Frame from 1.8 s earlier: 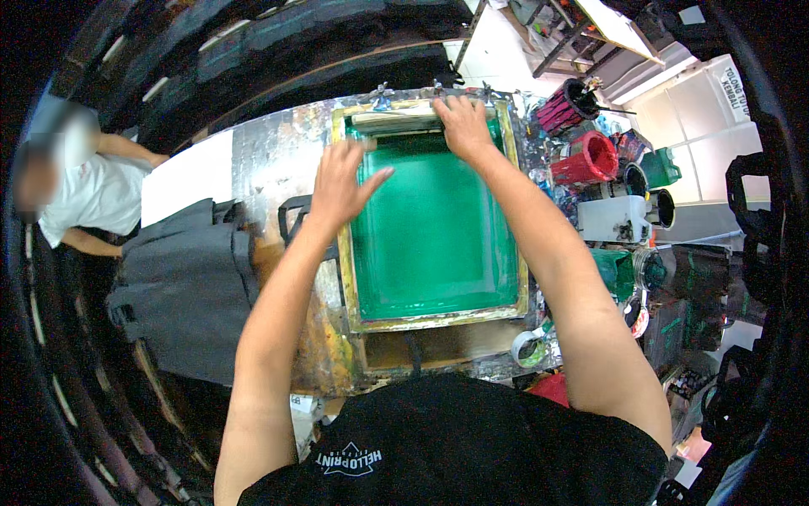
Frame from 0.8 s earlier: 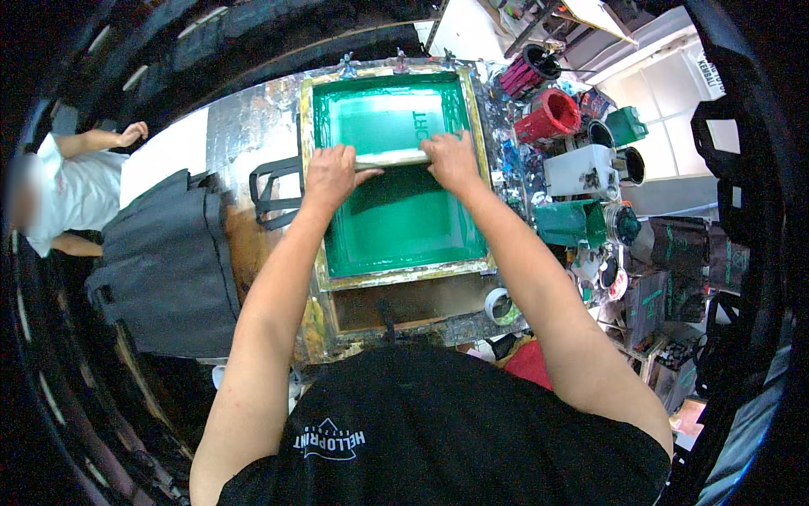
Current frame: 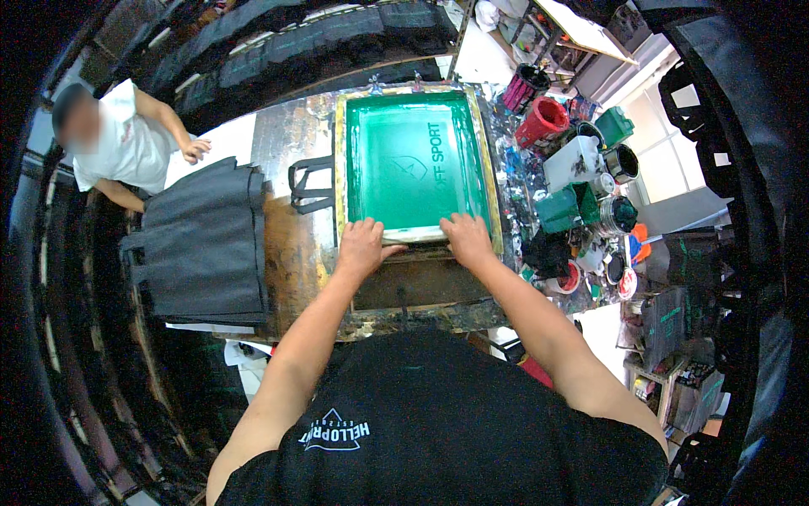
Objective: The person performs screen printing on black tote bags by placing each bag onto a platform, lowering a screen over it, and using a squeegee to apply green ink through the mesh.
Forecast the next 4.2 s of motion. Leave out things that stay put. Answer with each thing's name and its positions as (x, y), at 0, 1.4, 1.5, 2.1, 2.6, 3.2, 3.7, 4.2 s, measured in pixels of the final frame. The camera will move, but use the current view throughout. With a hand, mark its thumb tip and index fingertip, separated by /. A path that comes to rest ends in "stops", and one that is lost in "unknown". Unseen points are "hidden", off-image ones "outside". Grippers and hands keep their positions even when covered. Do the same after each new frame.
wooden squeegee: (415, 235) (416, 223) (417, 205) (401, 53) (403, 43) (379, 34) (398, 33) (399, 43)
screen printing frame with green mesh: (415, 167) (416, 158) (417, 153) (411, 95) (413, 83) (393, 78) (412, 76) (411, 80)
black tote bag: (312, 185) (312, 185) (312, 185) (410, 176) (404, 169) (218, 218) (178, 169) (178, 169)
left hand: (398, 250)/(376, 236) (349, 259)/(327, 232) (338, 242)/(317, 217) (353, 229)/(319, 225) (332, 189)/(328, 188) (152, 235)/(147, 239) (266, 279)/(232, 272) (234, 261)/(229, 263)
right hand: (450, 242)/(444, 228) (429, 234)/(423, 212) (422, 218)/(422, 190) (385, 50)/(420, 36) (394, 42)/(428, 33) (385, 36)/(417, 25) (390, 36)/(423, 23) (392, 42)/(425, 31)

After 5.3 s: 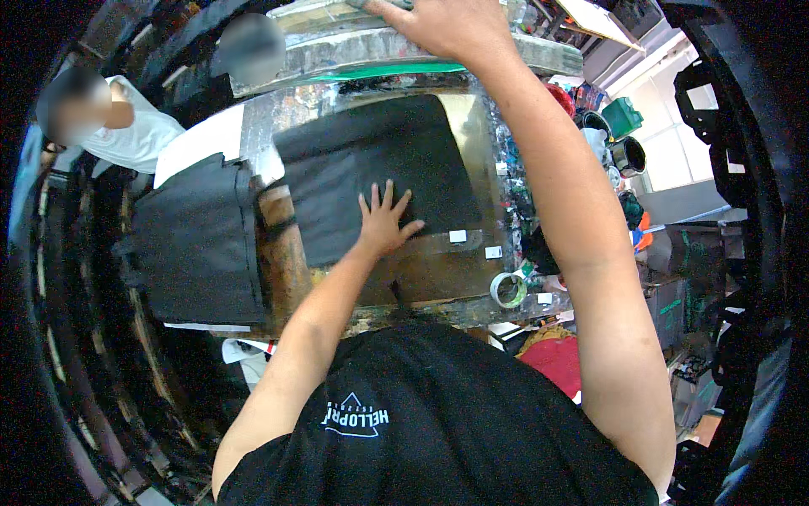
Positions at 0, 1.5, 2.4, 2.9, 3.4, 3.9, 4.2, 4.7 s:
wooden squeegee: (386, 15) (393, 67) (410, 203) (407, 193) (402, 109) (400, 88) stops
screen printing frame with green mesh: (404, 58) (411, 105) (407, 160) (409, 160) (415, 169) (411, 169) (404, 161) (404, 161)
black tote bag: (377, 177) (301, 176) stops
left hand: (420, 225)/(407, 191) (292, 185)/(318, 149) (308, 246)/(340, 243) (312, 243)/(338, 240) (313, 251)/(343, 252) (308, 250)/(344, 273) (347, 163)/(340, 157) (387, 101)/(358, 94)
right hand: outside (383, 77)/(418, 51) (438, 218)/(429, 187) (428, 201)/(416, 178) (420, 118)/(408, 92) (418, 94)/(404, 68) (420, 92)/(405, 78) (433, 100)/(432, 85)

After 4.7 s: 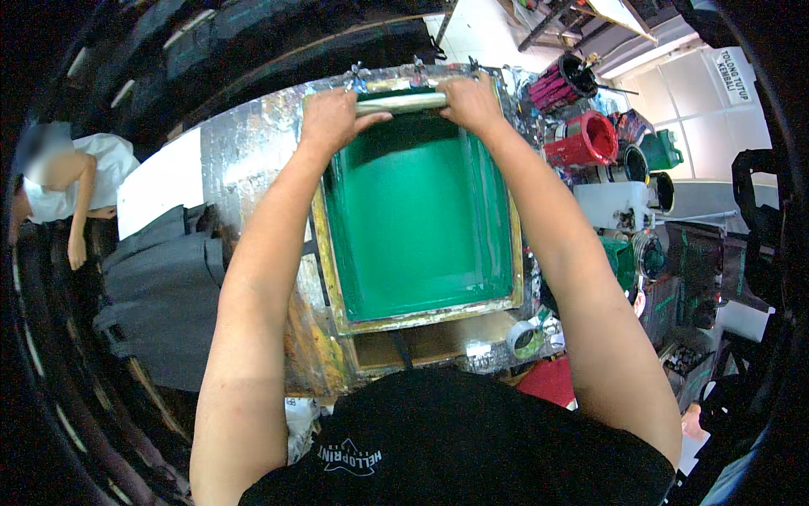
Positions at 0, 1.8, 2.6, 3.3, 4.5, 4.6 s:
wooden squeegee: (402, 102) (419, 294) (435, 297) (487, 119) (444, 83) (443, 74)
screen printing frame with green mesh: (417, 209) (417, 209) (423, 194) (439, 103) (446, 101) (442, 90)
black tote bag: (285, 225) (285, 225) (285, 225) (422, 207) outside outside
left hand: (387, 118)/(347, 106) (382, 325)/(346, 289) (343, 325)/(303, 294) (352, 277)/(321, 273) (219, 345)/(195, 341) (242, 352)/(208, 346)
right hand: (444, 111)/(442, 92) (460, 308)/(454, 285) (458, 313)/(471, 279) (498, 87)/(558, 79) (481, 94)/(543, 65) (480, 87)/(543, 58)

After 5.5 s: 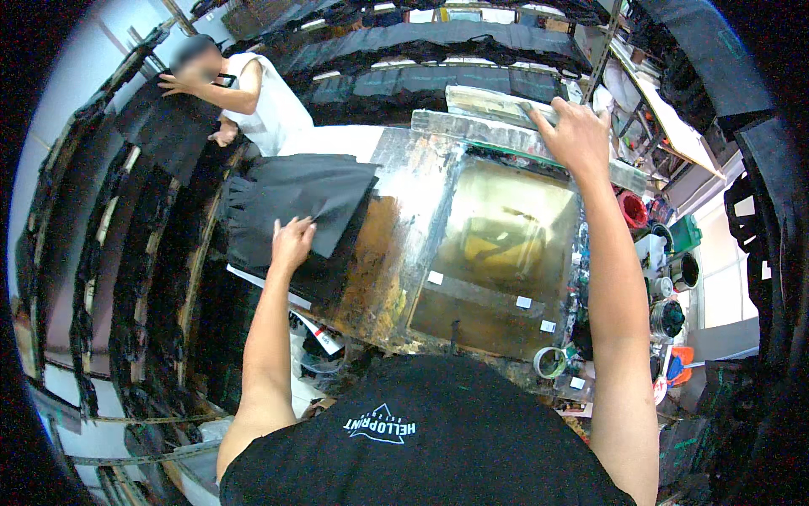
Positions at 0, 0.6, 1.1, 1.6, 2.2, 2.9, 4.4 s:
wooden squeegee: (523, 110) (522, 114) (528, 105) (523, 111) (505, 206) (496, 265) (514, 165)
screen printing frame with green mesh: (528, 143) (527, 149) (528, 136) (528, 141) (504, 200) (501, 220) (501, 224)
black tote bag: (301, 205) (443, 230) (493, 227) (499, 237) (411, 203) stops
left hand: (313, 227)/(310, 223) (491, 302)/(488, 266) (498, 315)/(504, 272) (506, 331)/(510, 284) (372, 205)/(416, 223) (402, 259)/(425, 272) (393, 266)/(412, 304)
right hand: (530, 110)/(559, 116) (528, 116)/(559, 117) (528, 88)/(561, 110) (527, 96)/(561, 113) (524, 227)/(539, 200) (519, 285)/(524, 258) (536, 180)/(533, 158)

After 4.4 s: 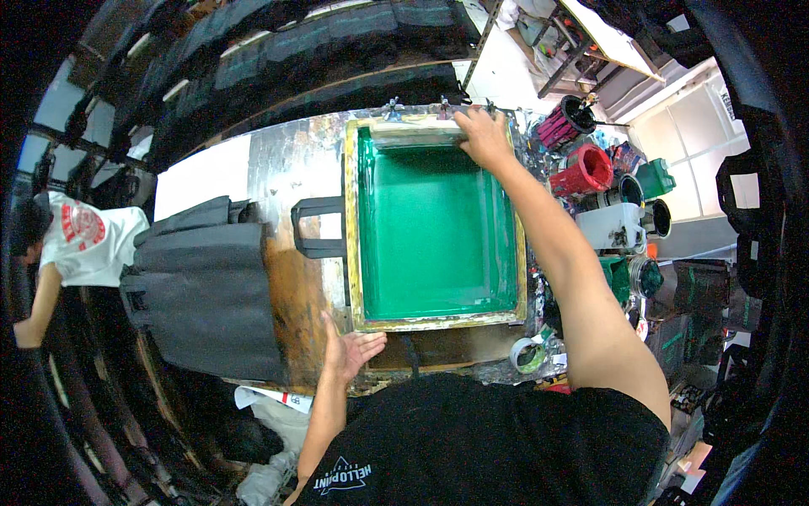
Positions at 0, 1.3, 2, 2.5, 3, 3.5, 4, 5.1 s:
wooden squeegee: (430, 133) (429, 140) (428, 251) (429, 293) (434, 305) (438, 305) (453, 161) (449, 138)
screen printing frame with green mesh: (435, 221) (435, 221) (435, 221) (435, 221) (435, 221) (438, 220) (448, 178) (440, 159)
black tote bag: (319, 228) (319, 228) (319, 228) (319, 228) (319, 228) (319, 228) (319, 228) (355, 307)
left hand: (325, 313)/(363, 330) (416, 146)/(393, 136) (415, 263)/(391, 253) (416, 310)/(393, 293) (379, 326)/(345, 292) (374, 331)/(341, 296) (329, 231)/(282, 203) (220, 239)/(219, 213)
right hand: (463, 143)/(453, 118) (461, 152)/(455, 129) (464, 252)/(457, 240) (462, 296)/(456, 284) (459, 315)/(452, 298) (467, 314)/(458, 293) (452, 178)/(498, 141) (449, 138)/(501, 115)

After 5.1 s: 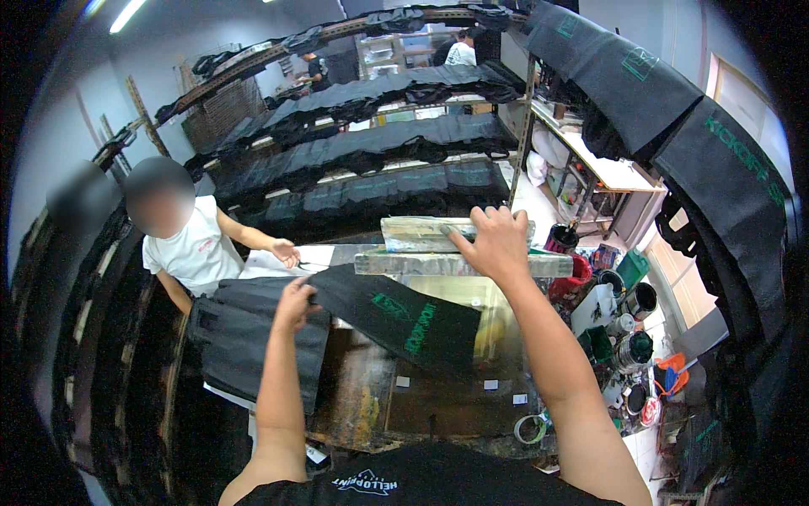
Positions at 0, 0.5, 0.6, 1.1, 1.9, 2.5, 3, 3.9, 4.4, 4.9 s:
wooden squeegee: (455, 234) (462, 228) (463, 230) (462, 221) (461, 224) (458, 225) (454, 210) stops
screen printing frame with green mesh: (461, 264) (472, 263) (477, 266) (478, 251) (468, 255) (463, 253) (462, 241) (464, 246) (470, 245) (472, 243)
black tote bag: (398, 319) (327, 287) (327, 287) (327, 287) (327, 287) (327, 287) (327, 287) hidden hidden hidden
black tote bag: (247, 339) (247, 339) (247, 339) (247, 339) (265, 331) (262, 333) (263, 329) (440, 339) (461, 323) (458, 327)
left hand: (314, 290)/(316, 276) (243, 341)/(235, 340) (270, 367)/(262, 362) (330, 370)/(298, 354) (288, 345)/(288, 348) (300, 350)/(291, 354) (316, 323)/(308, 326) (460, 386)/(456, 365) (476, 369)/(476, 347) (478, 379)/(475, 357)
right hand: (454, 232)/(480, 223) (460, 228)/(487, 221) (464, 231)/(492, 224) (464, 221)/(488, 209) (457, 220)/(484, 214) (454, 218)/(481, 213) (451, 209)/(478, 197) (453, 198)/(484, 193) (453, 197)/(487, 194) (452, 207)/(490, 207)

